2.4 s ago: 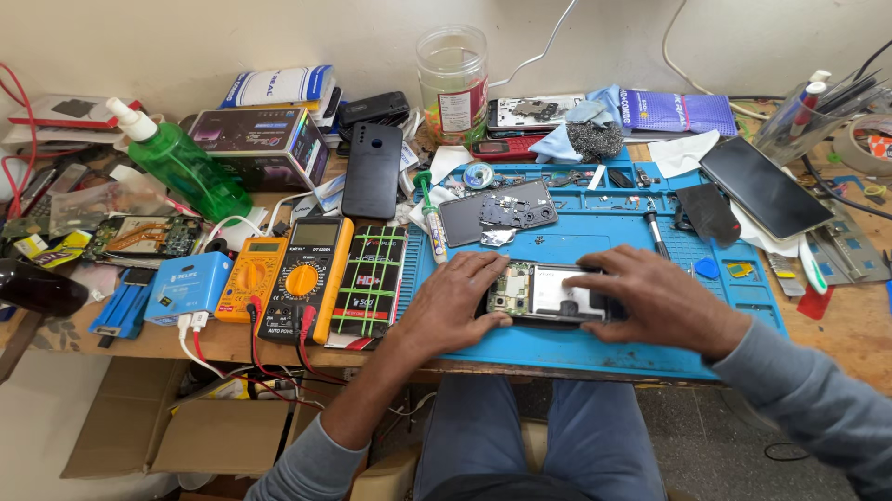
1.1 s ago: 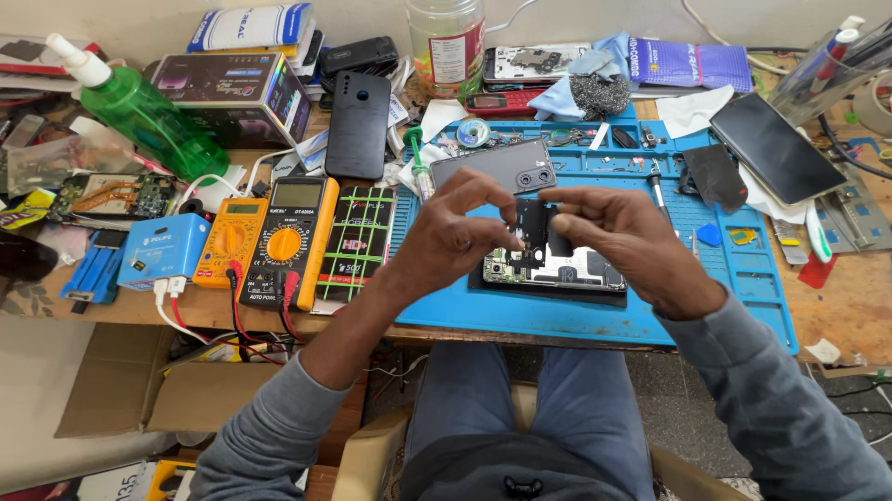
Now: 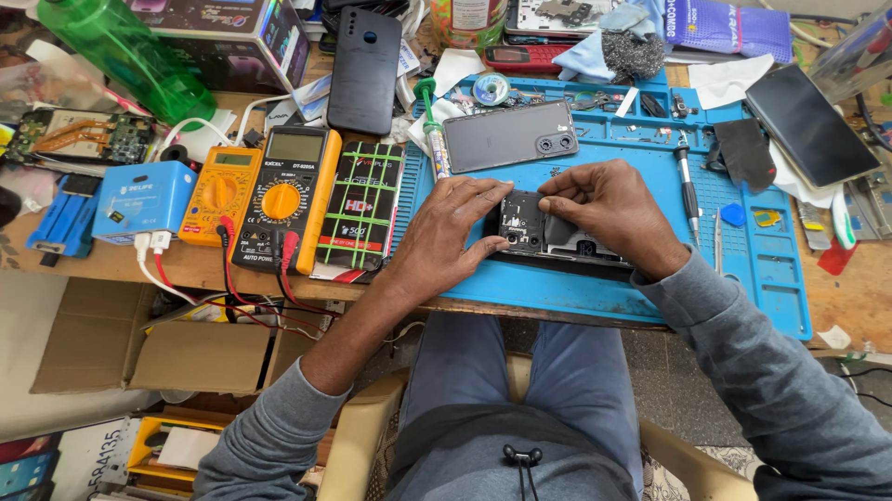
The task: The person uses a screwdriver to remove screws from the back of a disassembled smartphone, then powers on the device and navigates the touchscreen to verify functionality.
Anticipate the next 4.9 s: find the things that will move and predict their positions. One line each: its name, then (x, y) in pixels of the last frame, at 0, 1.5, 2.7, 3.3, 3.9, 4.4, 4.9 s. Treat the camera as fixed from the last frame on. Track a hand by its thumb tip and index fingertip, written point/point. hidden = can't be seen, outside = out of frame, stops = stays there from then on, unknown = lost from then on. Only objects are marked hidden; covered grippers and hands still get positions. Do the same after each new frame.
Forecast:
black and silver precision screwdriver: (687, 188) (687, 188) (687, 188) (691, 170) (638, 115) (612, 105) (609, 107)
left hand: (505, 248)/(508, 182) (514, 257)/(516, 192) (527, 246)/(529, 192) (554, 280)/(545, 209) (534, 282)/(528, 221) (539, 290)/(530, 223) (538, 292)/(530, 223)
right hand: (544, 208)/(541, 195) (533, 268)/(543, 194) (550, 261)/(549, 196) (673, 191)/(697, 161) (626, 129)/(652, 87) (589, 133)/(640, 55) (587, 135)/(635, 62)

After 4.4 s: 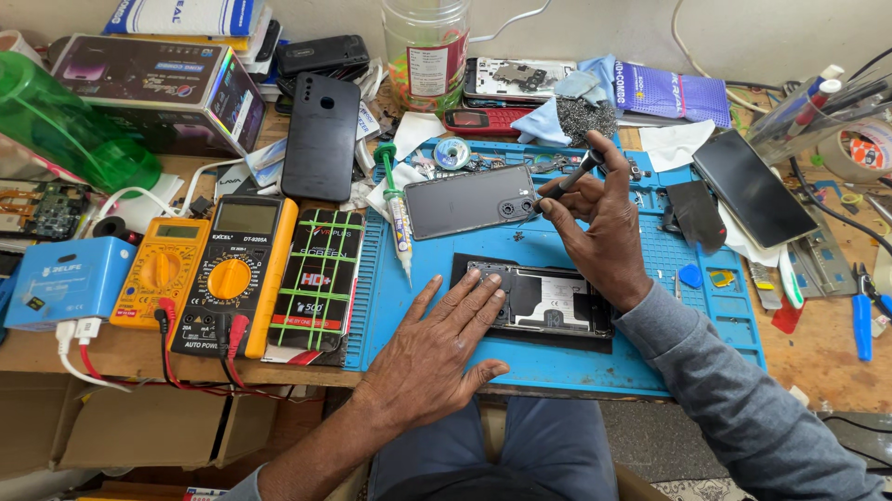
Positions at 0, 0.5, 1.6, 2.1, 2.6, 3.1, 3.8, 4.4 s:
black and silver precision screwdriver: (569, 182) (566, 183) (565, 194) (568, 195) (571, 193) (552, 223) (547, 230) (550, 233)
left hand: (507, 369)/(495, 295) (506, 370)/(495, 295) (505, 365)/(493, 292) (501, 243)/(512, 203) (510, 243)/(512, 198) (479, 273)/(491, 262) (485, 325)/(494, 297) (487, 326)/(494, 298)
right hand: (549, 204)/(592, 135) (547, 205)/(588, 141) (552, 209)/(596, 143) (556, 209)/(603, 142) (555, 210)/(607, 140) (540, 247)/(566, 171) (534, 258)/(557, 184) (538, 261)/(559, 184)

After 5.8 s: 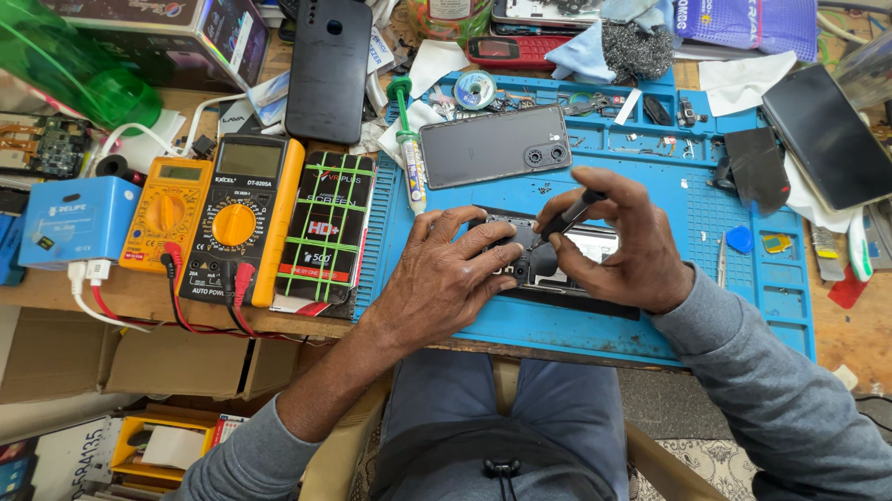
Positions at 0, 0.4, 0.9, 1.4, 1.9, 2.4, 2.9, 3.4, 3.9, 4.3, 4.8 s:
black and silver precision screwdriver: (569, 217) (576, 182) (572, 184) (574, 182) (567, 212) (544, 226) (543, 217) (549, 208) (557, 210) (544, 220) (629, 135)
left hand: (511, 288)/(516, 252) (513, 289)/(514, 250) (514, 291)/(515, 250) (514, 296)/(522, 251) (514, 293)/(520, 253) (514, 303)/(523, 259) (513, 305)/(526, 257) (520, 311)/(531, 262) (519, 310)/(530, 260) (518, 308)/(530, 262) (520, 315)/(521, 252)
right hand: (554, 237)/(577, 167) (565, 197)/(604, 112) (558, 198)/(591, 120) (560, 196)/(597, 118) (550, 231)/(582, 159) (548, 252)/(537, 207) (540, 240)/(525, 177) (541, 230)/(531, 172) (537, 231)/(545, 165) (542, 243)/(532, 193) (609, 148)/(660, 70)

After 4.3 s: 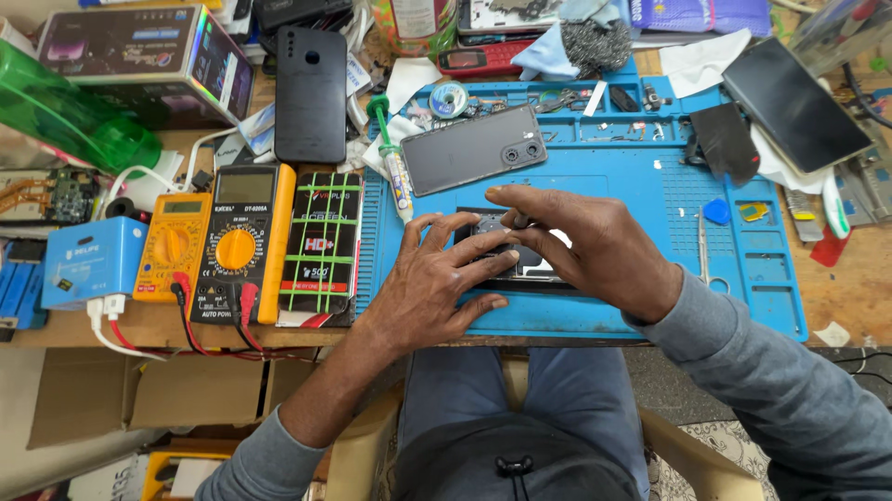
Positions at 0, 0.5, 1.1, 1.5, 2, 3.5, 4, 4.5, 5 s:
black and silver precision screwdriver: (516, 218) (590, 132) (566, 135) (566, 165) (562, 166) (532, 184) (524, 182) (524, 175) (585, 134)
left hand: (504, 306)/(511, 260) (506, 312)/(503, 252) (509, 312)/(501, 246) (511, 311)/(498, 239) (513, 310)/(497, 241) (504, 290)/(500, 236) (497, 285)/(500, 241) stops
right hand: (518, 241)/(500, 194) (574, 146)/(608, 70) (549, 151)/(575, 79) (550, 172)/(586, 97) (544, 177)/(574, 104) (519, 200)/(522, 132) (517, 204)/(493, 139) (516, 196)/(512, 124) (564, 142)/(607, 60)

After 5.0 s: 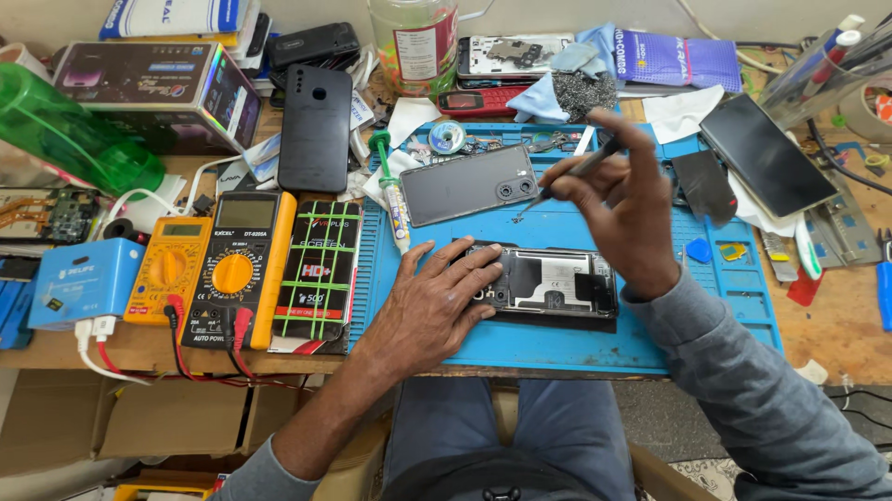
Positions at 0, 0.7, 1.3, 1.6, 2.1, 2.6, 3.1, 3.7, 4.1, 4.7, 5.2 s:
black and silver precision screwdriver: (574, 173) (558, 175) (547, 185) (539, 190) (522, 200) (520, 204) (520, 205) (481, 209) (470, 211) (462, 216) (484, 208)
left hand: (492, 314)/(498, 268) (482, 293)/(478, 252) (462, 280)/(461, 247) (456, 277)/(457, 247) (449, 286)/(465, 258) (452, 290)/(466, 259) (452, 286)/(465, 260) (464, 302)/(471, 277) stops
right hand: (555, 180)/(593, 108) (541, 190)/(561, 131) (539, 191)/(564, 127) (532, 196)/(561, 129) (514, 212)/(534, 151) (512, 216)/(528, 154) (510, 219)/(526, 156) (463, 224)/(457, 171) (466, 230)/(443, 175) (459, 229)/(429, 175) (481, 224)/(468, 161)

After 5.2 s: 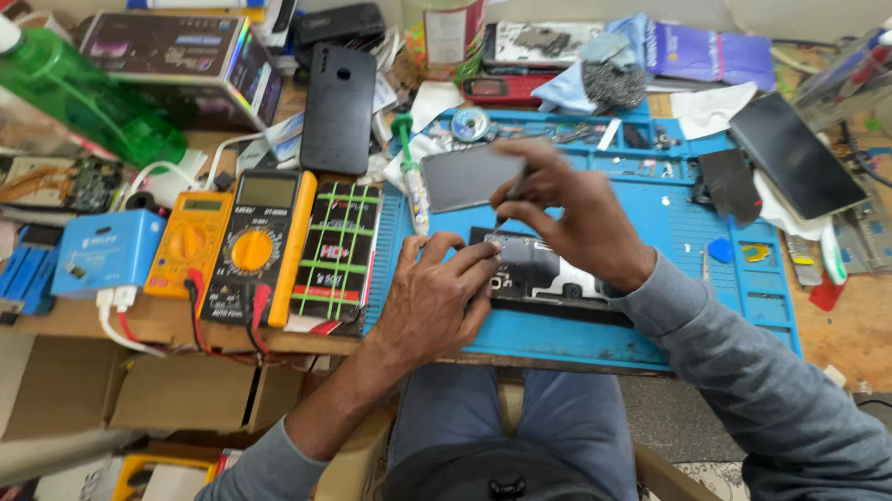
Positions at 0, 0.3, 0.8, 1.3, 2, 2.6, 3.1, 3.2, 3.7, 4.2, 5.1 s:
black and silver precision screwdriver: (513, 195) (566, 185) (561, 190) (558, 192) (564, 188) (516, 210) (520, 200) (512, 198) (515, 199) (604, 151) (593, 165)
left hand: (486, 291)/(494, 260) (490, 293)/(497, 254) (490, 288)/(493, 251) (490, 289)/(493, 249) (489, 288)/(492, 250) (509, 310)/(496, 247) (504, 306)/(487, 229) stops
right hand: (507, 211)/(502, 145) (553, 194)/(572, 128) (549, 201)/(576, 131) (550, 192)/(575, 136) (549, 197)/(574, 140) (512, 228)/(487, 169) (512, 203)/(510, 153) (503, 208)/(489, 146) (505, 215)/(490, 154) (587, 155)/(626, 89) (576, 168)/(609, 109)

